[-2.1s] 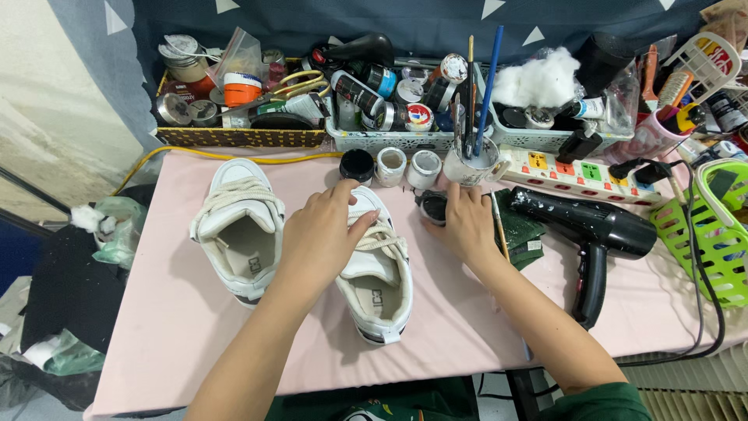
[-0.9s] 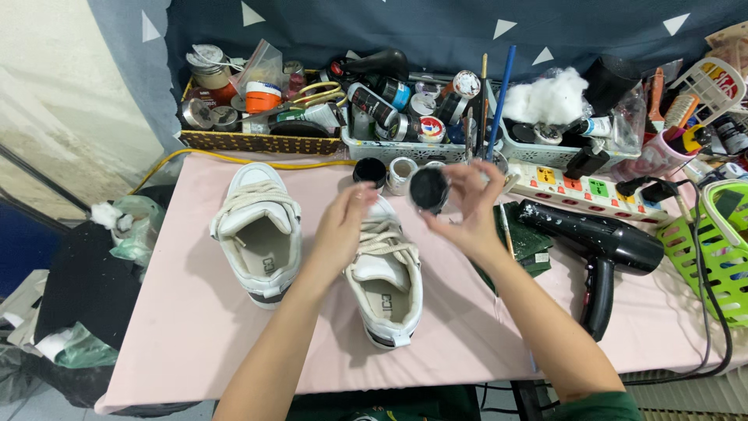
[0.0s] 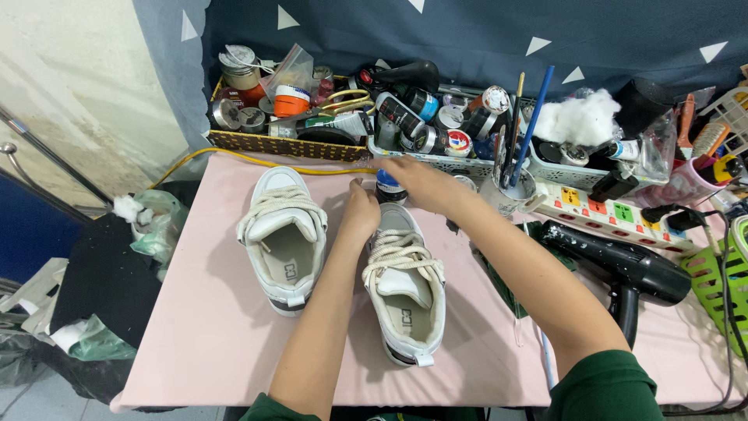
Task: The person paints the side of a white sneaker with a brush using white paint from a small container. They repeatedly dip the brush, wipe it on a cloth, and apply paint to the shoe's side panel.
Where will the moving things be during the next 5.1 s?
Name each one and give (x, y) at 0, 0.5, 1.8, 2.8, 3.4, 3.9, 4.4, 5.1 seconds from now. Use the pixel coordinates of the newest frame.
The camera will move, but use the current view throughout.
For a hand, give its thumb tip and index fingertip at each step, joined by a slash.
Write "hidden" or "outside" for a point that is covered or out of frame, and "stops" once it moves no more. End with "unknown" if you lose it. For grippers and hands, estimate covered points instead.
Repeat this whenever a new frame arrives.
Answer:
blue-topped jar lid: (389, 179) (391, 179) (428, 201) (495, 314) (503, 298) (495, 338) (504, 287) (513, 255)
black paint jar: (389, 193) (389, 195) (405, 210) (459, 302) (481, 305) (435, 308) (485, 293) (497, 262)
left hand: (369, 192)/(356, 178) (368, 191)/(352, 178) (383, 203)/(392, 198) (444, 262)/(447, 274) (481, 292)/(465, 269) (446, 268)/(441, 319) (490, 293)/(468, 260) (513, 289)/(495, 228)
right hand: (407, 202)/(373, 163) (409, 199)/(387, 173) (408, 244)/(418, 163) (488, 336)/(484, 300) (486, 316)/(485, 269) (494, 339)/(479, 351) (510, 269)/(499, 276) (508, 228)/(485, 243)

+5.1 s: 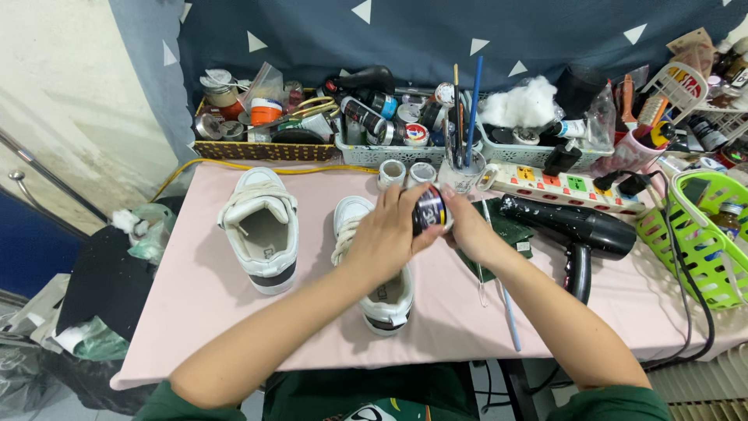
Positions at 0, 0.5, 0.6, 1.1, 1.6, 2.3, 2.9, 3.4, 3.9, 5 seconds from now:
blue-topped jar lid: (446, 209) (361, 112) (357, 121) (353, 124) (358, 131) stops
black paint jar: (428, 212) (353, 115) (353, 129) (348, 131) (357, 141) stops
white sneaker: (376, 275) (376, 275) (376, 275) (366, 252) (371, 255) (369, 255) (369, 255) (379, 256) stops
small white jar of grey paint: (422, 175) (422, 175) (422, 175) (422, 175) (422, 175) (414, 177) (434, 221) (428, 261) (438, 260) (435, 253)
left hand: (442, 232)/(421, 182) (376, 227)/(373, 220) (382, 241)/(378, 242) (392, 286)/(388, 286) (402, 281)/(390, 285) (399, 277)/(390, 282) (397, 275)/(389, 279) (410, 284)/(414, 234) (402, 228)/(399, 201) (479, 158)/(469, 141)
right hand: (445, 190)/(430, 208) (354, 133)/(367, 91) (351, 140)/(360, 100) (352, 142)/(351, 114) (388, 127)/(396, 98) (409, 192)/(416, 138) (430, 243)/(459, 214) (422, 284)/(486, 253) (428, 277)/(478, 233) (492, 223)/(496, 213)

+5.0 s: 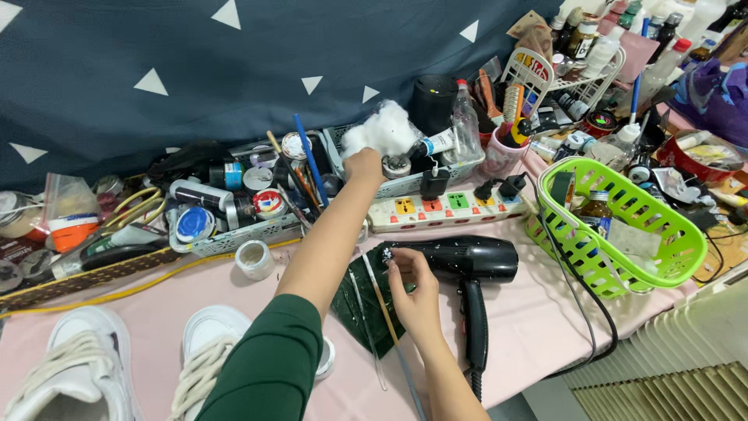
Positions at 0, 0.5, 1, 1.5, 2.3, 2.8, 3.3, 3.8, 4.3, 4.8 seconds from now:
white sneaker: (210, 368) (210, 368) (210, 368) (210, 368) (245, 342) (211, 327) (192, 354) stops
white paint jar with blue label: hidden (421, 210) (371, 310) (307, 382) (356, 341) (344, 341) (349, 339) (301, 373) (318, 360) (328, 364)
black jar lid: hidden (422, 186) (379, 282) (334, 369) (378, 337) (365, 338) (366, 337) (326, 363) (329, 363) (328, 381)
left hand: (384, 181)/(371, 164) (430, 204)/(416, 175) (355, 311)/(345, 268) (297, 389)/(304, 350) (305, 396)/(288, 375) (254, 383)/(239, 364) (248, 370)/(285, 358) (286, 364)/(300, 339) (297, 340)/(325, 346) (309, 334)/(340, 347)
right hand: (392, 266)/(394, 253) (441, 226)/(411, 215) (385, 313)/(379, 276) (329, 372)/(333, 338) (378, 323)/(369, 318) (363, 322)/(357, 316) (374, 317)/(358, 317) (322, 343)/(324, 337) (318, 358)/(330, 340) (324, 384)/(323, 352)

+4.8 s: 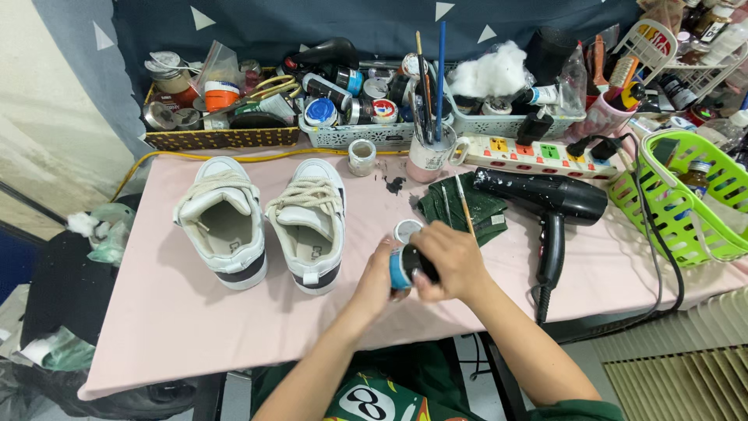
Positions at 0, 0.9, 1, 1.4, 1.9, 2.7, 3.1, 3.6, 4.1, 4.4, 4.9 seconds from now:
white paint jar with blue label: (400, 269) (383, 289) (382, 276) (387, 248) (391, 262) (370, 256) (370, 255) (370, 260) (372, 255) stops
black jar lid: (420, 263) (408, 281) (407, 271) (414, 241) (441, 235) (502, 229) (492, 230) stops
paintbrush with light blue handle: (470, 225) (470, 225) (470, 225) (470, 225) (470, 225) (470, 225) (472, 242) (483, 231) (526, 280) (507, 288) (511, 302)
left hand: (387, 239)/(410, 258) (386, 258)/(397, 285) (380, 248)/(391, 279) (369, 232)/(386, 238) (375, 242)/(402, 256) (350, 235)/(381, 240) stops
right hand: (412, 269)/(414, 243) (402, 308)/(391, 267) (410, 297)/(388, 268) (409, 268)/(413, 229) (440, 255)/(431, 232) (487, 248)/(522, 223) (482, 238)/(496, 222) (479, 225)/(490, 224) (507, 291)/(519, 271) (510, 267)/(492, 248) (457, 278)/(453, 270)

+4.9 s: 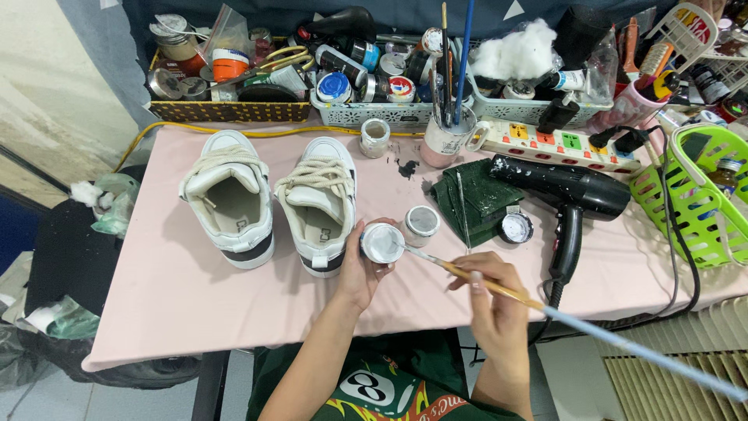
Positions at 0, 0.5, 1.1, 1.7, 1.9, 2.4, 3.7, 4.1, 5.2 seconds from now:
black jar lid: (515, 227) (515, 227) (515, 227) (515, 227) (515, 227) (515, 227) (515, 227) (518, 228) (424, 253)
paintbrush with light blue handle: (538, 305) (472, 294) (552, 254) (457, 189) (499, 194) (508, 239) (447, 113) stops
left hand: (359, 224)/(389, 226) (359, 224)/(389, 227) (357, 226)/(387, 227) (359, 227)/(387, 229) (358, 227)/(388, 228) (360, 227)/(390, 229) (360, 227)/(386, 230) (359, 226)/(383, 229) (386, 245)/(389, 226)
right hand: (474, 274)/(470, 266) (421, 264)/(423, 258) (511, 233)/(503, 238) (430, 205)/(443, 209) (465, 196)/(473, 206) (441, 232)/(444, 235) (459, 156)/(469, 163) (495, 247)/(539, 212) (414, 274)/(417, 233)

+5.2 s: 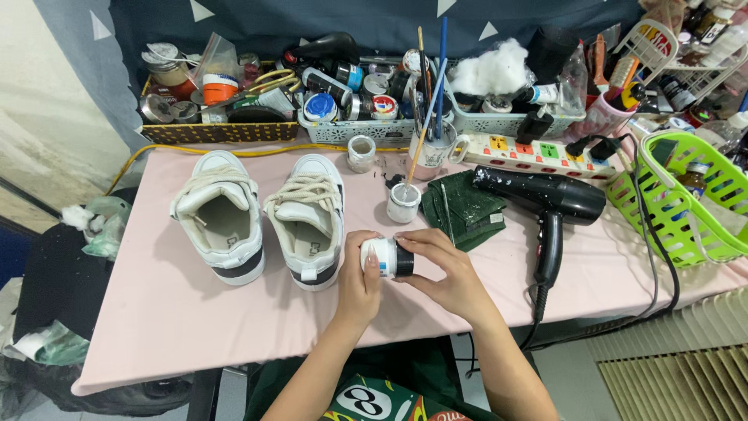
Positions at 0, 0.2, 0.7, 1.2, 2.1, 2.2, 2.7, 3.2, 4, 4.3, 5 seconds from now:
white paint jar with blue label: (378, 257) (380, 264) (395, 267) (379, 266) (384, 256) (383, 255) (390, 229) (391, 211) (450, 39) (474, 83) hidden
black jar lid: (403, 257) (407, 267) (420, 261) (402, 269) (405, 251) (406, 251) (412, 216) (414, 209) (470, 30) (484, 71) hidden
left hand: (372, 254)/(375, 236) (375, 259)/(374, 241) (395, 270)/(381, 244) (374, 233)/(382, 269) (370, 223)/(390, 265) (369, 220)/(389, 260) (382, 211)/(401, 238) (397, 233)/(391, 180) (329, 248)/(324, 241) (343, 238)/(325, 256) (352, 218)/(333, 228)
right hand: (400, 281)/(401, 242) (401, 289)/(403, 247) (430, 258)/(418, 238) (406, 293)/(395, 249) (399, 275)/(405, 215) (408, 265)/(408, 216) (409, 233)/(413, 194) (408, 177)/(407, 213) (468, 68)/(482, 19) (480, 94)/(493, 58) (422, 148)/(435, 146)

